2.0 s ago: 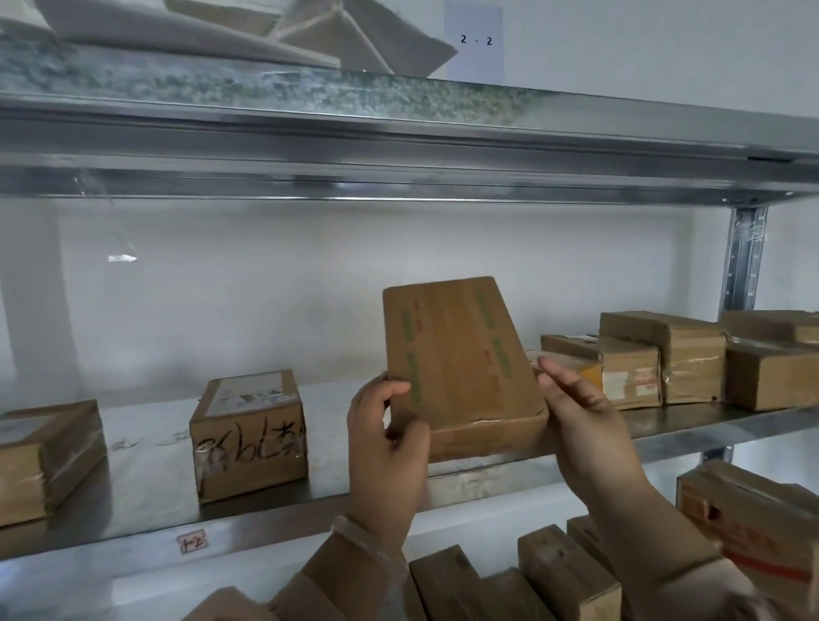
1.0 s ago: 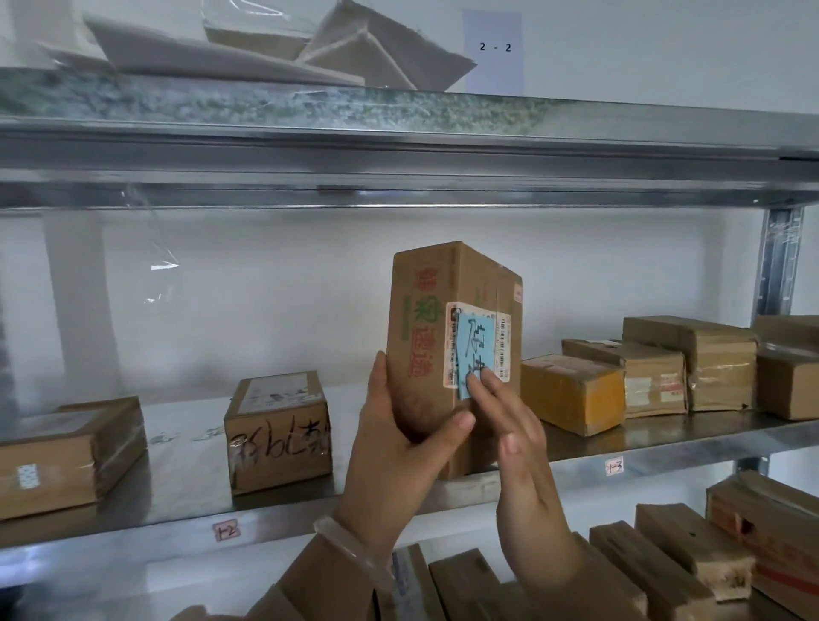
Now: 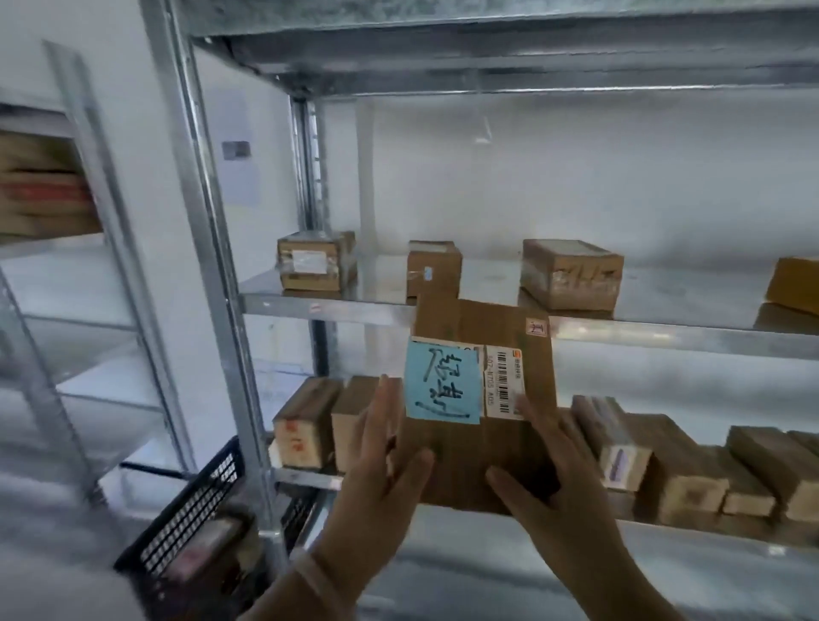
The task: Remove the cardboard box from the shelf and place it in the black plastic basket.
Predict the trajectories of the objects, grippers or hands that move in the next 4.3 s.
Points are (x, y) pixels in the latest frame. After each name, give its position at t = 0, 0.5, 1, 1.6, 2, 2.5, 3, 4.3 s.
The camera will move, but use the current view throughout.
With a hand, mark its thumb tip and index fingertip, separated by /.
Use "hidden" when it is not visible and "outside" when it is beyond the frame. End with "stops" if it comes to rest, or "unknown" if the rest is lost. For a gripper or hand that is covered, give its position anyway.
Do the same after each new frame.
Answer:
cardboard box with blue note: (476, 403) (194, 531) (153, 484) (192, 455) (239, 462) (276, 489) (243, 450) hidden
left hand: (434, 449)/(391, 377) (134, 604)/(141, 541) (118, 510)/(117, 482) (170, 476)/(170, 453) (229, 478)/(230, 458) (268, 501)/(270, 481) (222, 465)/(229, 446) (621, 457)/(647, 406)
right hand: (488, 477)/(515, 399) (206, 600)/(229, 521) (170, 507)/(189, 463) (189, 468)/(215, 445) (240, 471)/(258, 458) (246, 485)/(266, 469) (213, 476)/(237, 450) (639, 501)/(709, 448)

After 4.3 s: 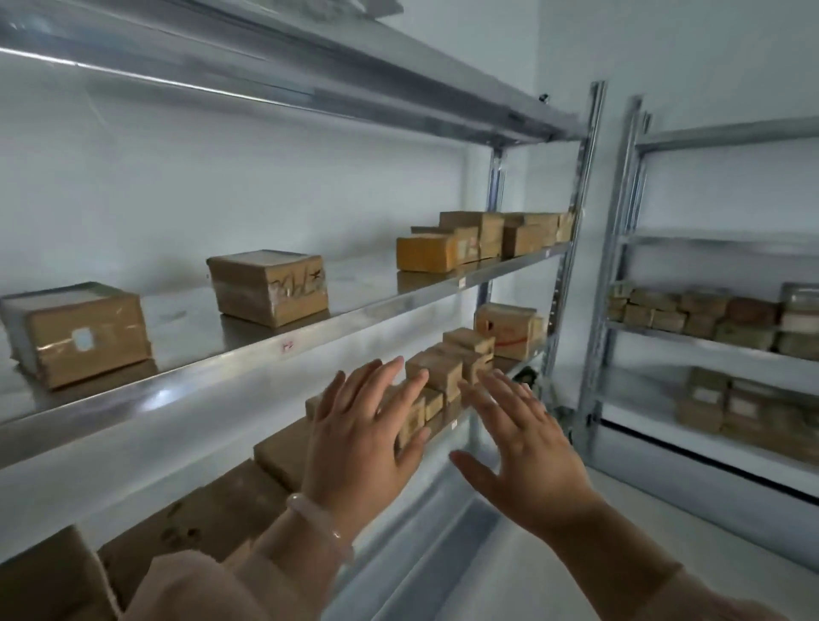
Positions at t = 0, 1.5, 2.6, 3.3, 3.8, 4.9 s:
small orange-taped box: (426, 252) (440, 248) (411, 230) (405, 256) stops
cardboard box with pink note: (454, 241) (454, 241) (454, 241) (454, 241) (456, 240) (466, 221)
left hand: (423, 427)/(418, 376) (451, 241)/(429, 229) (399, 231)/(383, 224) (409, 225)/(388, 208) (457, 222)/(446, 218) (475, 218)/(447, 221)
right hand: (453, 452)/(463, 383) (450, 234)/(447, 229) (417, 238)/(419, 217) (453, 235)/(450, 220) (466, 239)/(463, 221) (487, 229)/(477, 210)

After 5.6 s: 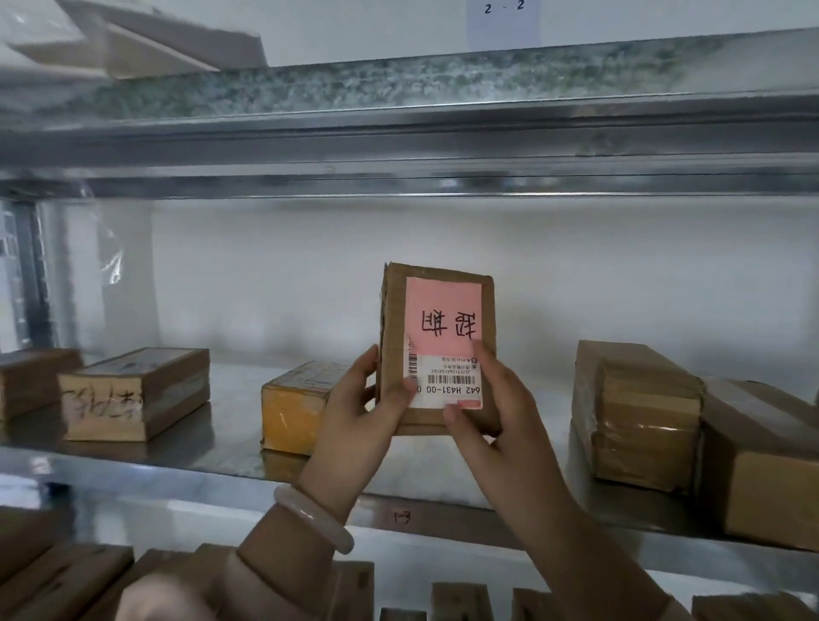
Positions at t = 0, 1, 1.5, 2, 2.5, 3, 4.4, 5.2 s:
cardboard box with pink note: (438, 350) outside outside outside outside outside hidden hidden
left hand: (415, 375)/(403, 341) outside outside outside outside outside outside outside/(251, 594)
right hand: (444, 411)/(470, 344) outside outside outside outside outside outside outside

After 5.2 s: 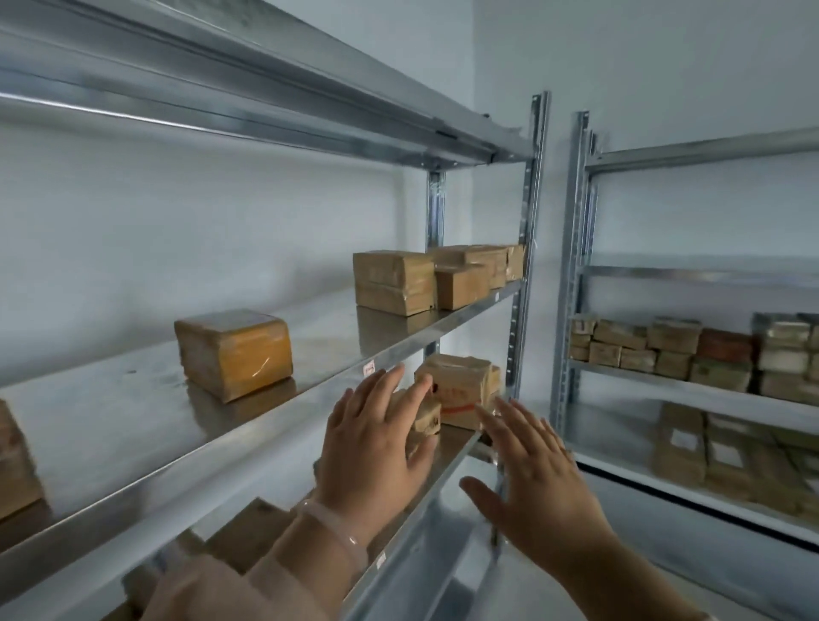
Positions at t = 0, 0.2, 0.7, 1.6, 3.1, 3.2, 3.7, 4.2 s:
cardboard box wrapped in clear tape: (394, 282) (394, 282) (394, 282) (396, 279) (381, 280) (377, 286) stops
left hand: (434, 433)/(424, 377) (464, 374)/(449, 330) (451, 303)/(434, 271) (392, 246)/(377, 254) (384, 247)/(368, 261) (371, 250)/(359, 263) (408, 230)/(387, 207) (455, 268)/(436, 259)
right hand: (463, 478)/(486, 398) (494, 406)/(506, 349) (477, 317)/(479, 279) (417, 268)/(412, 247) (399, 273)/(395, 255) (395, 273)/(391, 254) (448, 239)/(442, 218) (474, 260)/(463, 262)

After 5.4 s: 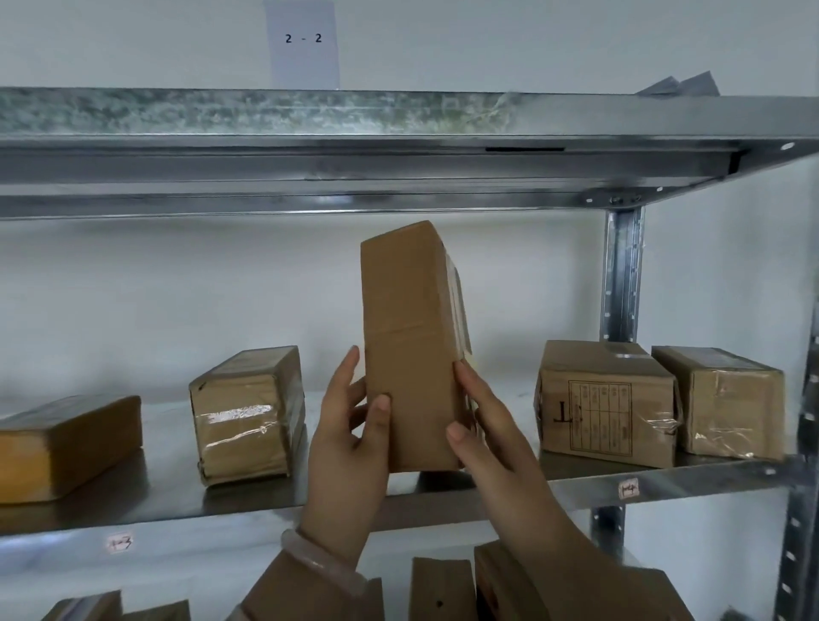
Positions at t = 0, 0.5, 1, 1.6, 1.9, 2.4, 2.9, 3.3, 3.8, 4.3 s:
cardboard box with yellow note: (415, 348) (306, 378) outside hidden hidden hidden outside outside outside outside
left hand: (390, 396)/(365, 344) (282, 454)/(245, 367) outside unknown
right hand: (447, 425)/(458, 363) (384, 457)/(406, 371) outside unknown

